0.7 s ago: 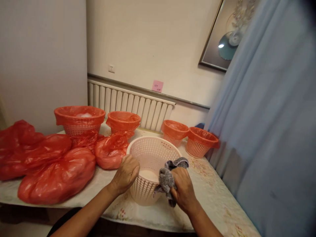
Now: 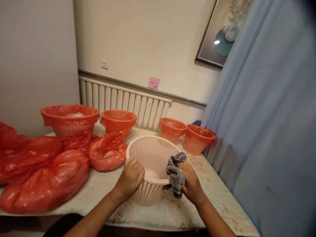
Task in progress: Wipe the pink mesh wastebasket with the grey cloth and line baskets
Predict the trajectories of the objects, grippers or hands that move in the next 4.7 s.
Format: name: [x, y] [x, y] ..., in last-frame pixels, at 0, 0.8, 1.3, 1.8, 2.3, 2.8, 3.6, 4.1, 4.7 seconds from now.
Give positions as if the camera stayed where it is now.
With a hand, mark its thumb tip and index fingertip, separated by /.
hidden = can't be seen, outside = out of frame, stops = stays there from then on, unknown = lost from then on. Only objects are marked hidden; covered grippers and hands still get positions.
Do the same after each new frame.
pink mesh wastebasket: [152, 169] [154, 169] [157, 165] [155, 169] [156, 166] [154, 172] [145, 164] [154, 177] [156, 178]
grey cloth: [175, 174] [177, 174] [168, 176] [181, 173] [173, 176] [179, 175] [190, 182] [176, 180] [187, 175]
left hand: [143, 169]/[141, 178] [148, 170]/[146, 178] [152, 175]/[151, 182] [148, 168]/[145, 176] [162, 186]/[156, 186] [157, 186]/[150, 183] [146, 165]/[140, 173] [150, 182]/[155, 185] [151, 184]/[156, 189]
right hand: [178, 180]/[173, 171] [179, 180]/[174, 172] [163, 186]/[159, 179] [184, 176]/[180, 169] [175, 186]/[169, 178] [182, 180]/[175, 172] [198, 177]/[198, 171] [174, 184]/[174, 170] [186, 175]/[183, 163]

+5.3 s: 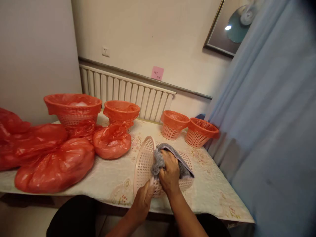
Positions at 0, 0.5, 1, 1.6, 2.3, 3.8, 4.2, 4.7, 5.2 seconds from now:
grey cloth: [167, 160] [172, 162] [187, 171] [175, 163] [190, 173] [182, 178] [172, 169] [175, 170] [190, 173]
left hand: [155, 185]/[161, 182] [168, 179]/[168, 165] [170, 189]/[174, 176] [164, 207]/[174, 195] [170, 201]/[179, 184] [175, 196]/[179, 181] [164, 205]/[176, 197] [176, 195]/[179, 177] [176, 195]/[181, 180]
right hand: [164, 166]/[158, 152] [169, 166]/[164, 151] [186, 176]/[187, 164] [174, 162]/[169, 150] [191, 175]/[190, 165] [180, 182]/[180, 169] [171, 167]/[164, 156] [175, 170]/[170, 156] [190, 175]/[188, 166]

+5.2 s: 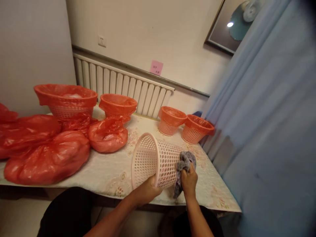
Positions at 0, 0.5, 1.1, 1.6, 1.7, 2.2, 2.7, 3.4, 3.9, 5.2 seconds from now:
grey cloth: [184, 167] [167, 163] [174, 161] [174, 170] [168, 171] [169, 158] [179, 157] [168, 163] [184, 162] [182, 166]
left hand: [171, 187]/[176, 173] [158, 198]/[170, 190] [170, 188]/[176, 174] [164, 193]/[175, 178] [164, 195]/[174, 183] [160, 197]/[170, 185] [166, 186]/[174, 165] [156, 206]/[171, 190] [160, 198]/[171, 177] [167, 192]/[172, 172]
right hand: [184, 169]/[183, 160] [167, 163]/[162, 151] [176, 161]/[171, 151] [175, 174]/[174, 162] [168, 175]/[165, 164] [169, 157]/[165, 146] [180, 154]/[178, 149] [168, 160]/[163, 151] [186, 158]/[185, 155] [185, 164]/[184, 158]

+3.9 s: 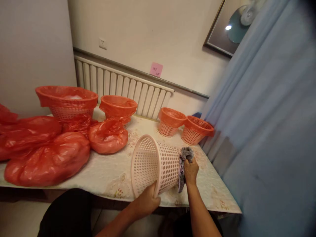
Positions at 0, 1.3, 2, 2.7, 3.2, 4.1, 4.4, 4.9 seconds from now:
pink mesh wastebasket: [155, 166] [153, 165] [150, 166] [152, 164] [150, 166] [154, 158] [158, 157] [159, 157]
grey cloth: [184, 163] [182, 167] [173, 160] [163, 171] [166, 160] [178, 156] [177, 155] [168, 159]
left hand: [160, 199]/[171, 178] [167, 192]/[173, 173] [157, 202]/[171, 184] [159, 198]/[169, 187] [162, 198]/[169, 187] [158, 187]/[164, 172] [165, 166]/[165, 158] [169, 167]/[169, 156]
right hand: [186, 158]/[185, 156] [185, 165]/[184, 159] [174, 157]/[170, 147] [162, 176]/[155, 169] [165, 160]/[159, 148] [180, 156]/[177, 148] [179, 154]/[177, 146] [167, 164]/[162, 155]

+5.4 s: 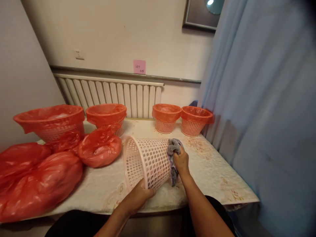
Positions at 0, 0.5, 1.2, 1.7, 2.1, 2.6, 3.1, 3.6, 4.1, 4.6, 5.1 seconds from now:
grey cloth: [173, 156] [157, 165] [177, 154] [160, 162] [172, 156] [174, 157] [161, 162] [175, 156] [164, 161] [175, 156] [163, 162]
left hand: [158, 192]/[162, 171] [157, 185]/[160, 171] [161, 189]/[163, 170] [160, 181]/[164, 168] [158, 197]/[167, 176] [158, 175]/[162, 159] [158, 193]/[166, 174] [153, 196]/[164, 173] [153, 203]/[166, 184] [161, 178]/[163, 162] [158, 199]/[167, 182]
right hand: [175, 152]/[172, 145] [157, 171]/[150, 163] [180, 150]/[178, 146] [158, 167]/[151, 161] [173, 153]/[169, 145] [176, 155]/[174, 147] [160, 164]/[154, 157] [176, 155]/[175, 148] [164, 161]/[159, 152] [176, 153]/[175, 146] [163, 163]/[156, 156]

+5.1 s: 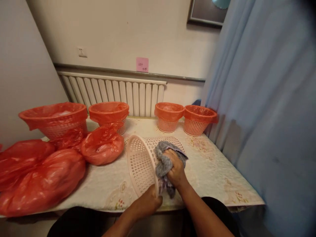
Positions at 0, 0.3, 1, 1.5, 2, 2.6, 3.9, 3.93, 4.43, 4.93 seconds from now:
pink mesh wastebasket: [150, 165] [151, 165] [149, 166] [146, 162] [147, 168] [142, 166] [146, 161] [148, 160] [157, 158] [164, 156]
grey cloth: [166, 162] [180, 156] [171, 158] [173, 157] [171, 159] [165, 164] [187, 152] [189, 151] [171, 164] [153, 180]
left hand: [161, 199]/[170, 182] [168, 200]/[171, 176] [164, 200]/[173, 183] [164, 177]/[166, 162] [168, 201]/[175, 183] [169, 184]/[170, 170] [118, 163]/[117, 169] [120, 164]/[119, 169] [145, 175]/[143, 182] [148, 182]/[151, 183]
right hand: [166, 163]/[159, 156] [182, 151]/[179, 147] [172, 157]/[167, 149] [174, 157]/[172, 148] [172, 156]/[168, 149] [166, 166]/[160, 156] [190, 148]/[189, 147] [193, 147]/[192, 146] [178, 150]/[176, 150] [153, 173]/[148, 170]

